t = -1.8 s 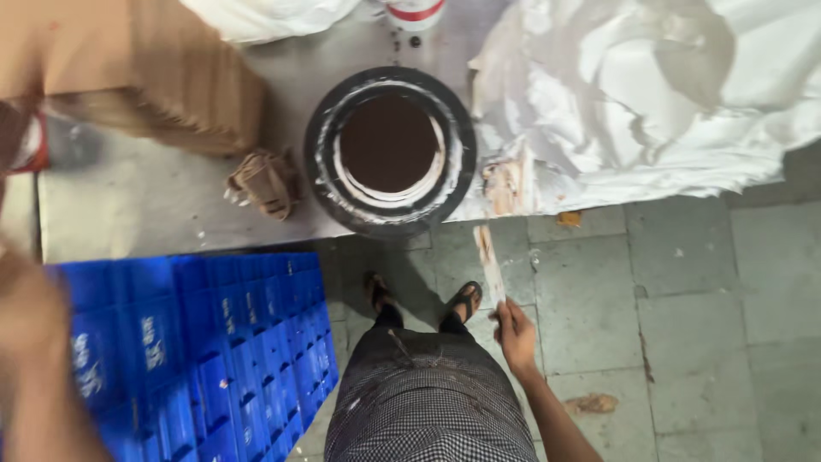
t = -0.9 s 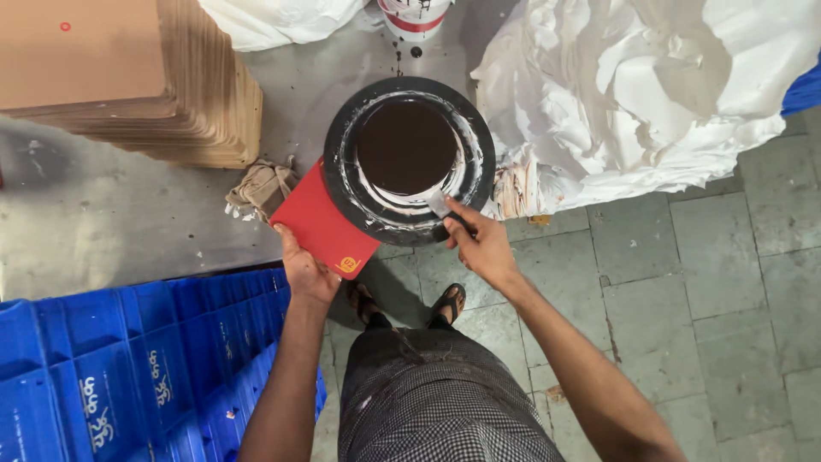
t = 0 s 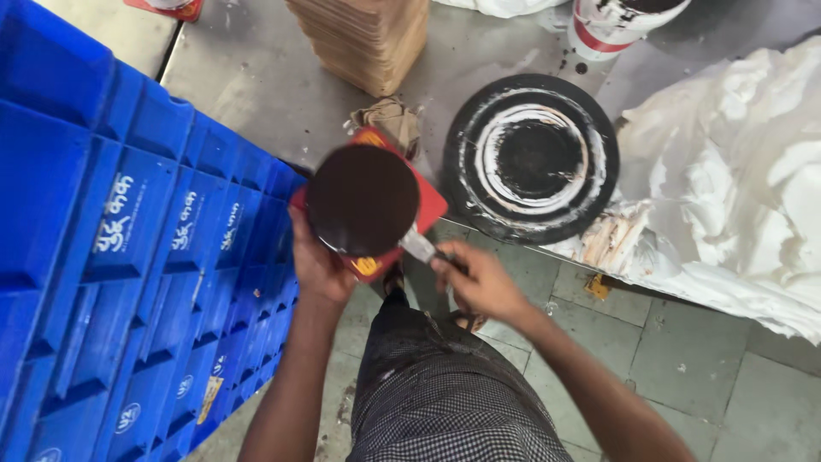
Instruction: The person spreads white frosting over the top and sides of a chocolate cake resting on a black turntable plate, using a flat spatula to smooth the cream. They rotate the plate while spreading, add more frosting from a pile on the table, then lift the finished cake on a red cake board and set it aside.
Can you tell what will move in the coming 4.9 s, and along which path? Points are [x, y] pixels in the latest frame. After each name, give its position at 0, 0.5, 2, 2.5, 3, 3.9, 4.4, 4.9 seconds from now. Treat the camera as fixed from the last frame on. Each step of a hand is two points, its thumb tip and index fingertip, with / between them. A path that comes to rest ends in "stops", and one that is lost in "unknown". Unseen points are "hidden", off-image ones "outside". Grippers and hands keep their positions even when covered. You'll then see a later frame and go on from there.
flat metal spatula with black handle: [417, 244] [562, 271] hidden hidden hidden [524, 253] [516, 19] hidden
red square cake board: [369, 205] [377, 196] [67, 47] outside outside hidden hidden hidden
white frosted cake with chocolate glaze: [363, 200] [323, 190] [47, 53] outside outside hidden hidden hidden
black turntable plate: [531, 159] [531, 159] [531, 159] [531, 159] [531, 159] [505, 171] [517, 161] [517, 161]
left hand: [292, 206]/[339, 182] [284, 214]/[325, 191] [50, 132]/[54, 98] outside/[32, 75] [123, 61]/[151, 51] [519, 357]/[514, 317] outside unknown
right hand: [435, 266]/[428, 254] [606, 315]/[578, 301] unknown

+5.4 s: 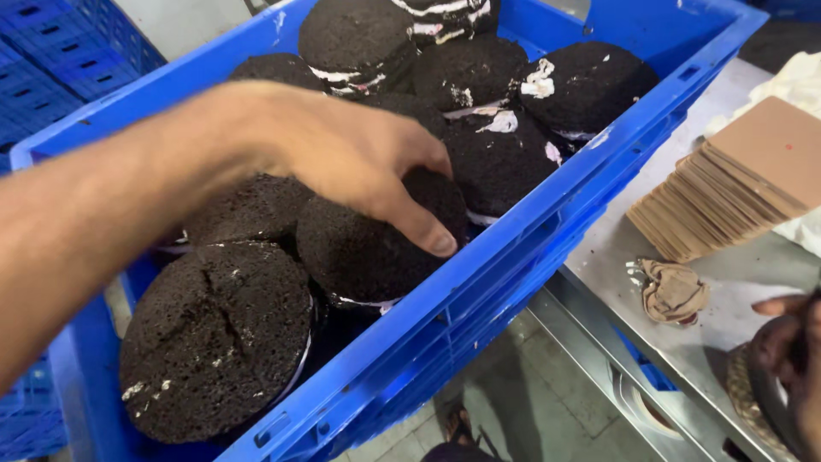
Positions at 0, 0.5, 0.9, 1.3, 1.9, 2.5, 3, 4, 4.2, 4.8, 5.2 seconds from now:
flat metal spatula with black handle: [809, 302] outside outside outside outside outside outside outside outside outside outside
round chocolate sponge cake: [378, 234] [373, 224] [361, 223] [366, 232] [344, 181] [638, 391] [795, 360] outside outside outside outside
left hand: [439, 247]/[431, 179] [344, 240]/[388, 214] [360, 225]/[404, 173] [383, 242]/[416, 195] [322, 257]/[381, 208] [606, 338]/[607, 284] [778, 320]/[766, 318] outside outside outside/[808, 374] [712, 324]/[696, 302]
right hand: [819, 309]/[766, 311] outside/[810, 396] outside outside outside outside outside outside outside outside outside

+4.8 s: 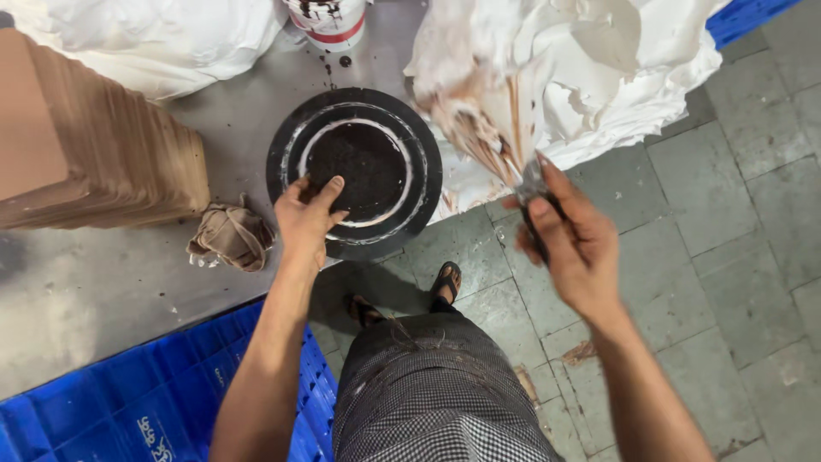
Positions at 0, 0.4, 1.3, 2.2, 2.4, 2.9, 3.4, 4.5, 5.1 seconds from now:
flat metal spatula with black handle: [523, 173] [413, 177] [515, 201] [402, 177] [404, 188] [387, 210] [398, 222] [399, 213] [409, 195]
left hand: [337, 179]/[324, 174] [261, 223]/[239, 216] [234, 254]/[220, 226] [291, 225]/[288, 224] [316, 264]/[315, 254] [258, 147]/[284, 140] [272, 220]/[291, 204] [266, 152]/[268, 162] [383, 281]/[379, 266]
right hand: [537, 216]/[538, 170] [475, 216]/[444, 185] [527, 216]/[521, 203] [449, 212]/[429, 197] [438, 227]/[419, 209] [429, 240]/[407, 226] [446, 250]/[424, 240] [445, 240]/[424, 223] [455, 231]/[432, 212]

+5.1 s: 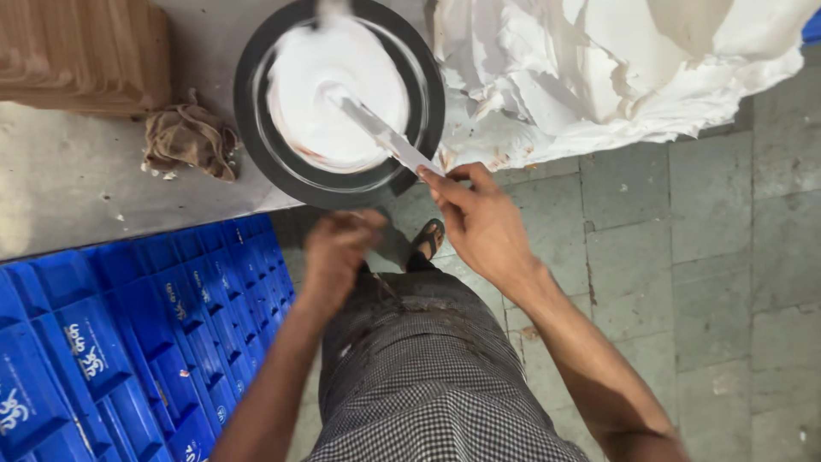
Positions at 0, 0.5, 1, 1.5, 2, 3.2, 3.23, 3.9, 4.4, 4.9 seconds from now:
flat metal spatula with black handle: [400, 146] [502, 125] [481, 176] [541, 7] [240, 130] [305, 126] [309, 135] [432, 106] [593, 68] [578, 114]
black turntable plate: [339, 103] [340, 103] [334, 103] [370, 98] [379, 89] [374, 92] [372, 93] [385, 95] [358, 88] [335, 82]
left hand: [358, 232]/[358, 213] [294, 201]/[288, 187] [243, 163]/[231, 161] [299, 179]/[308, 181] [304, 175]/[312, 160] [284, 148]/[278, 140] [282, 147]/[276, 138] [353, 188]/[353, 183] [372, 169]/[349, 140] [353, 142]/[331, 113]
right hand: [443, 198]/[422, 171] [523, 174]/[516, 145] [498, 191]/[491, 177] [587, 74]/[586, 21] [266, 142]/[277, 135] [311, 94]/[317, 93] [316, 101]/[325, 100] unknown

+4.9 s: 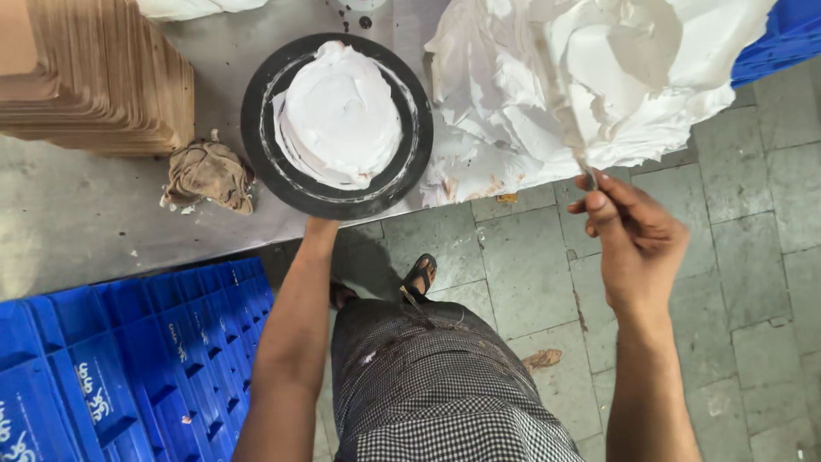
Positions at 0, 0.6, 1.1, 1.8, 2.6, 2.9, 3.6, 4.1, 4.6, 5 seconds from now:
flat metal spatula with black handle: [573, 135] [366, 112] [312, 122] [288, 119] [299, 153] [303, 166] [281, 55] [400, 125] [488, 192] [507, 244]
black turntable plate: [337, 126] [349, 121] [346, 121] [348, 122] [343, 128] [341, 128] [346, 130] [336, 130] [316, 137] [314, 137]
left hand: [358, 177]/[339, 151] [317, 199]/[311, 194] [314, 184]/[300, 179] [336, 194]/[332, 197] [325, 192]/[319, 196] [317, 194]/[312, 196] [223, 142]/[225, 135] [236, 153]/[259, 153] [278, 230]/[300, 234] [272, 257]/[303, 252]
right hand: [593, 198]/[594, 175] [398, 117]/[369, 114] [326, 98]/[336, 99] [310, 93]/[312, 87] [302, 110]/[312, 106] [321, 121]/[324, 113] [300, 136]/[289, 130] [430, 137]/[429, 135] [485, 221]/[489, 204] [508, 280]/[512, 262]

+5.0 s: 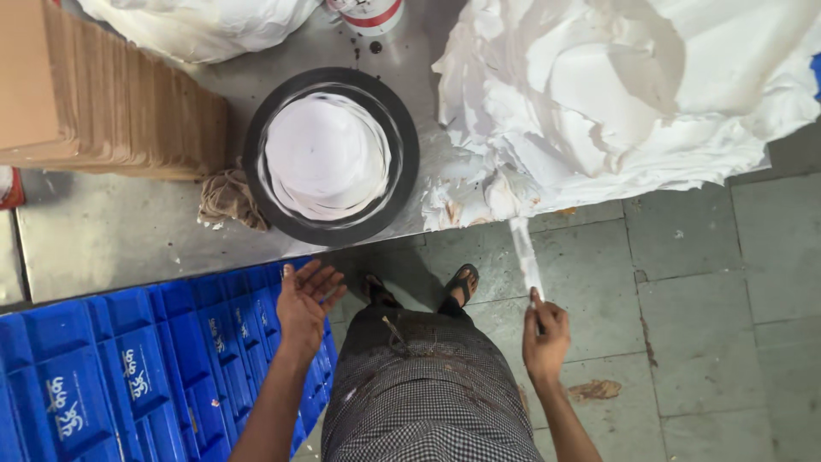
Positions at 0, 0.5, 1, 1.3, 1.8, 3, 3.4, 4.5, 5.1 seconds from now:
flat metal spatula with black handle: [529, 267] [487, 277] [412, 211] [420, 220] [539, 239] [537, 292] [546, 202] [401, 191] [388, 201]
black turntable plate: [331, 157] [351, 157] [353, 155] [348, 163] [335, 154] [365, 164] [351, 163] [341, 167] [341, 167]
left hand: [286, 268]/[319, 264] [273, 207]/[300, 214] [354, 240]/[368, 251] [352, 265]/[350, 252] [345, 240]/[341, 231] [290, 137]/[306, 139] [281, 189]/[270, 172] [443, 298]/[422, 222] [435, 304]/[417, 236]
right hand: [528, 307]/[533, 288] [487, 304]/[476, 312] [428, 264]/[430, 225] [439, 277]/[443, 240] [542, 271]/[550, 240] [526, 329]/[536, 309] [535, 256]/[540, 231] [436, 241]/[423, 210] [426, 254]/[411, 224]

